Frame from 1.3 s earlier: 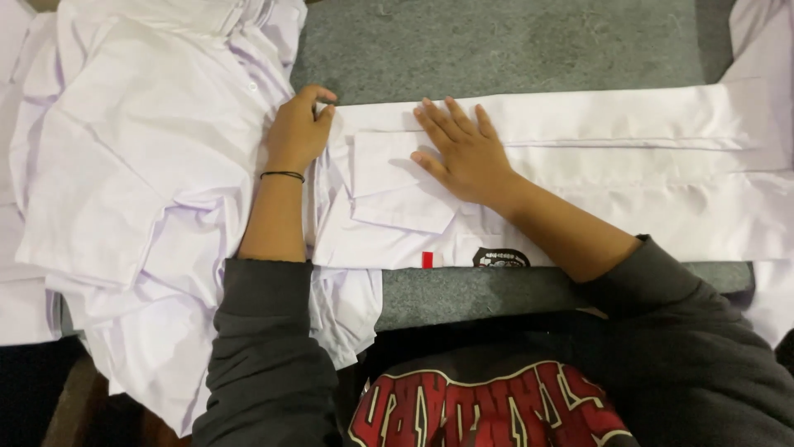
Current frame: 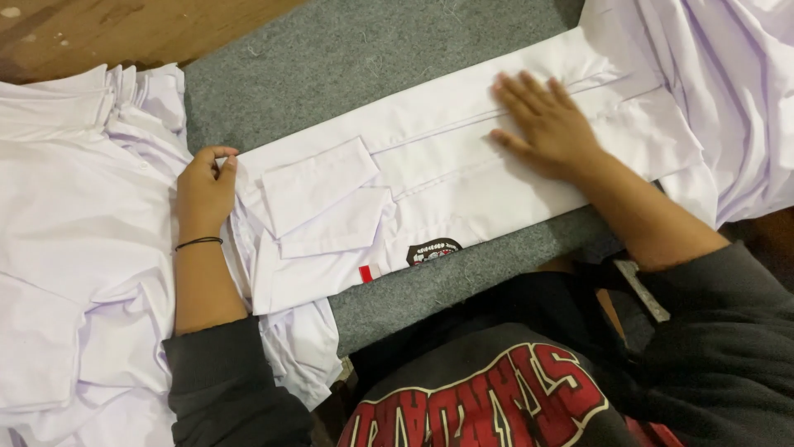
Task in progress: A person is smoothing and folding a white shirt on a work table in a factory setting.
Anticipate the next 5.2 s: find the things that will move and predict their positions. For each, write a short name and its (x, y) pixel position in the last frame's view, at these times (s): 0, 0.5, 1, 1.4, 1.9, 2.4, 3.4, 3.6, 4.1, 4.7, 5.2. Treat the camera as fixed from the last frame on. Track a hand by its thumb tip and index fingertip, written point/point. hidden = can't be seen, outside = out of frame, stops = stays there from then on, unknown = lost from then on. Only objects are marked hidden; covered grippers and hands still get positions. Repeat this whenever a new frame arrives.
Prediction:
white shirt with black badge and red tag: (459, 174) (453, 170) (450, 172) (452, 170) (445, 167) (443, 170) (455, 173) stops
left hand: (229, 160)/(235, 156) (271, 187)/(261, 166) (289, 221)/(295, 219) (296, 227)/(308, 224) (217, 197)/(233, 163) (209, 174)/(218, 161) (200, 175)/(205, 147) (288, 166)/(282, 137) (315, 186)/(295, 149) (315, 186)/(295, 150) unknown
right hand: (492, 132)/(492, 83) (613, 81)/(592, 67) (631, 67)/(626, 72) (643, 63)/(640, 71) (619, 29)/(619, 10) (607, 23)/outside (561, 38)/(575, 2) (398, 118)/(384, 88) (398, 124)/(387, 88) (480, 69)/(492, 18) (467, 98)/(467, 53)

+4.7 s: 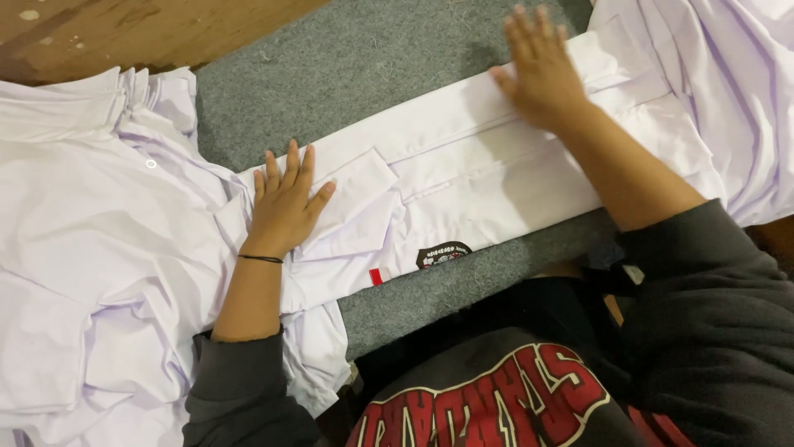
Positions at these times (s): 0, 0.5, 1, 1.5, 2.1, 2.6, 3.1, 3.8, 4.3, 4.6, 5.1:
white shirt with black badge and red tag: (469, 170) (469, 170) (469, 170) (469, 170) (470, 174) (471, 174) (449, 180) (441, 187) (417, 185) stops
right hand: (495, 69)/(507, 18) (482, 96)/(481, 53) (578, 94)/(584, 53) (693, 177)/(714, 148) (693, 168)/(723, 137) (674, 171)/(706, 149) (608, 199)/(605, 204) (587, 213)/(583, 215) (580, 220)/(583, 203) (566, 226)/(571, 204) (564, 225)/(565, 202)

